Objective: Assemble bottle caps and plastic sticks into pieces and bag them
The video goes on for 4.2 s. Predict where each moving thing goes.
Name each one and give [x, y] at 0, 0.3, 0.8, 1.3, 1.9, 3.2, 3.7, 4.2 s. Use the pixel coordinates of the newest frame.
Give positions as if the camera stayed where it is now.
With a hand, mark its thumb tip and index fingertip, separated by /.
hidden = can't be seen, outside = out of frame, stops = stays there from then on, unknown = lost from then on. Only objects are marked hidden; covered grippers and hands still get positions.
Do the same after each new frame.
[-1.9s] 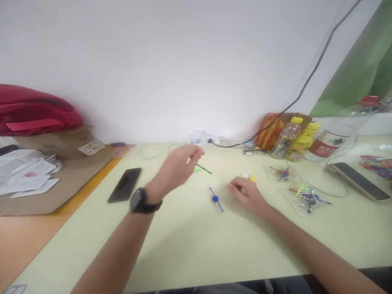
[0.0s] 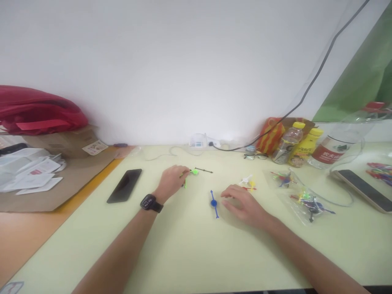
blue bottle cap: [214, 203] [219, 198] [227, 193] [235, 188] stops
blue plastic stick: [214, 203] [221, 198] [224, 192] [231, 183] stops
green bottle cap: [195, 172] [195, 172] [207, 194] [213, 201] stops
green plastic stick: hidden hidden [200, 192] [202, 196] [211, 197] [213, 201] stops
left hand: [188, 172]/[189, 175] [188, 173]/[189, 176] [197, 189]/[198, 194] [204, 197]/[206, 197] [209, 198]/[211, 200] [208, 195]/[208, 190] [196, 184]/[198, 179] [192, 182]/[192, 171]
right hand: [224, 203]/[221, 202] [220, 209]/[216, 210] [229, 196]/[226, 194] [219, 210]/[215, 204] [219, 195]/[216, 198] [222, 197]/[222, 196] [233, 183]/[241, 200] [229, 188]/[234, 204]

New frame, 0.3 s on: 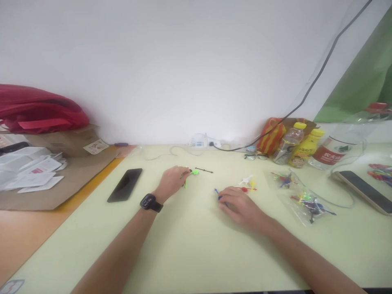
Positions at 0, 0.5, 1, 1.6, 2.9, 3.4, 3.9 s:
blue bottle cap: [220, 198] [227, 193] [235, 188] stops
blue plastic stick: [221, 198] [225, 192] [231, 183] stops
green bottle cap: [195, 172] [208, 194] [213, 201] stops
green plastic stick: hidden [200, 192] [202, 196] [211, 197] [213, 201] stops
left hand: [189, 172]/[189, 176] [197, 189]/[198, 194] [204, 197]/[206, 197] [209, 198]/[211, 200] [209, 195]/[209, 189] [196, 184]/[198, 179] [193, 182]/[192, 170]
right hand: [221, 210]/[216, 210] [230, 196]/[227, 194] [219, 210]/[215, 204] [219, 195]/[217, 198] [223, 197]/[222, 196] [233, 183]/[241, 200] [229, 188]/[234, 204]

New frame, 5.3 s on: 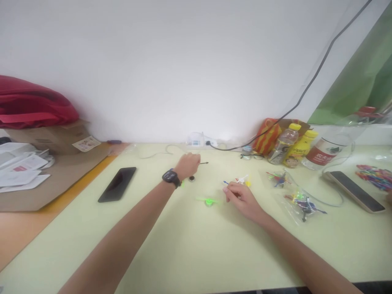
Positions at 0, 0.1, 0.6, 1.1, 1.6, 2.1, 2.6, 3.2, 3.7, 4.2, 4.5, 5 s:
green bottle cap: [209, 203] [209, 203] [209, 203] [209, 203] [209, 203] [223, 197] [231, 191] [233, 188] stops
green plastic stick: [209, 201] [209, 201] [209, 201] [209, 201] [209, 201] [222, 195] [230, 190] [236, 190] stops
black bottle cap: [192, 178] [192, 178] [192, 178] [192, 178] [192, 178] [192, 178] [193, 181] [212, 204] [211, 206] stops
black plastic stick: [202, 163] [198, 157] [181, 161] [178, 168] [183, 177] [184, 178] [185, 182] [204, 195] [210, 202] [212, 204] [211, 205] [209, 206]
left hand: [197, 162]/[199, 165] [196, 158]/[198, 159] [180, 174]/[185, 162] [180, 167]/[182, 172] [184, 178]/[187, 179] [185, 179]/[186, 181] [186, 182]/[188, 184] [202, 195]/[206, 200] [210, 203]/[211, 207] [209, 208]/[210, 210] [213, 217]/[210, 214] [202, 191]/[202, 199]
right hand: [225, 189]/[229, 204] [225, 189]/[230, 204] [224, 191]/[229, 206] [225, 190]/[230, 205] [220, 199]/[220, 204] [222, 201]/[220, 201] [227, 194]/[225, 191] [213, 209]/[213, 207] [216, 198]/[217, 200] [216, 201]/[217, 203] [217, 203]/[216, 206] [215, 208]/[216, 212]

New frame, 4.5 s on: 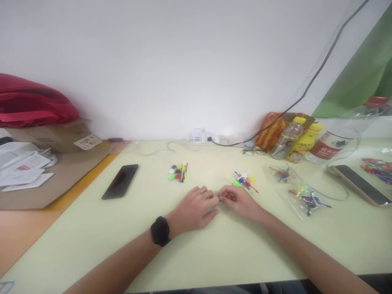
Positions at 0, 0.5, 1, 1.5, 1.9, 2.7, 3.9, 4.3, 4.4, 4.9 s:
blue bottle cap: [241, 180] [241, 180] [241, 180] [241, 180] [241, 180] [241, 180] [241, 180] [241, 180] [241, 180] [224, 192]
blue plastic stick: [240, 179] [240, 179] [240, 179] [240, 179] [240, 179] [240, 179] [240, 179] [240, 179] [240, 179] [223, 192]
green bottle cap: [236, 184] [236, 184] [236, 184] [236, 184] [236, 184] [236, 184] [236, 184] [236, 184] [236, 184] [222, 200]
green plastic stick: [239, 186] [239, 186] [239, 186] hidden hidden hidden hidden hidden hidden [220, 197]
black bottle cap: [213, 202] [212, 203] [213, 202] [215, 196] [215, 193] [214, 190] [208, 186] [207, 183] [207, 183] [199, 192]
black plastic stick: [214, 200] [212, 202] [212, 202] [214, 197] [215, 193] [215, 190] [209, 184] [206, 183] [206, 182] [203, 192]
bunch of red, yellow and white cap-and-stick pieces: [247, 181] [247, 181] [247, 181] [247, 181] [247, 181] [247, 181] [247, 181] [247, 181] [247, 181] [227, 192]
left hand: [216, 212]/[213, 209] [205, 187]/[205, 194] [191, 182]/[190, 198] [198, 178]/[186, 186] [206, 184]/[197, 193] [213, 190]/[214, 188] [206, 185]/[209, 182] [202, 182]/[208, 180] [199, 179]/[208, 180] [212, 195]/[212, 192]
right hand: [219, 199]/[219, 202] [218, 204]/[219, 207] [216, 203]/[218, 207] [218, 198]/[221, 202] [220, 194]/[220, 197] [230, 186]/[236, 206] [227, 184]/[228, 199] [237, 177]/[236, 175] [242, 173]/[242, 170] [224, 197]/[218, 188]

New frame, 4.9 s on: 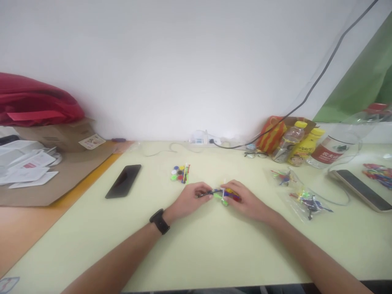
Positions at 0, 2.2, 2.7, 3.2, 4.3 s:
blue plastic stick: [225, 194] [223, 202] stops
black bottle cap: [201, 194] [211, 198] stops
left hand: [214, 196]/[215, 194] [239, 155]/[231, 135] unknown
right hand: [226, 198]/[220, 189] [212, 127]/[195, 138] unknown

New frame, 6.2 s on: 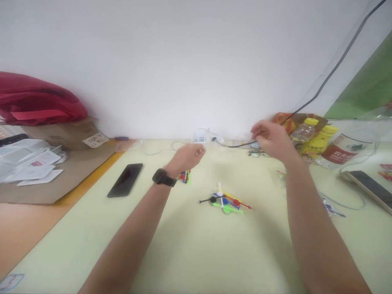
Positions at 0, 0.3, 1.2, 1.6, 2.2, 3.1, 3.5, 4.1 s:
clear plastic bag: [246, 143] [269, 148] [220, 166] [219, 165] [218, 161] [210, 148] [208, 143] [205, 135]
left hand: [205, 153]/[205, 156] [206, 153]/[206, 156] [217, 148]/[218, 146] [212, 143]/[210, 142] [208, 139]/[205, 146] [191, 132]/[192, 137] [188, 130]/[188, 134] [186, 126]/[186, 130]
right hand: [260, 139]/[253, 136] [269, 137]/[267, 134] [228, 148]/[228, 150] [232, 144]/[238, 151] [235, 143]/[241, 148] [228, 156]/[229, 160] [228, 149]/[231, 151] [221, 140]/[220, 144]

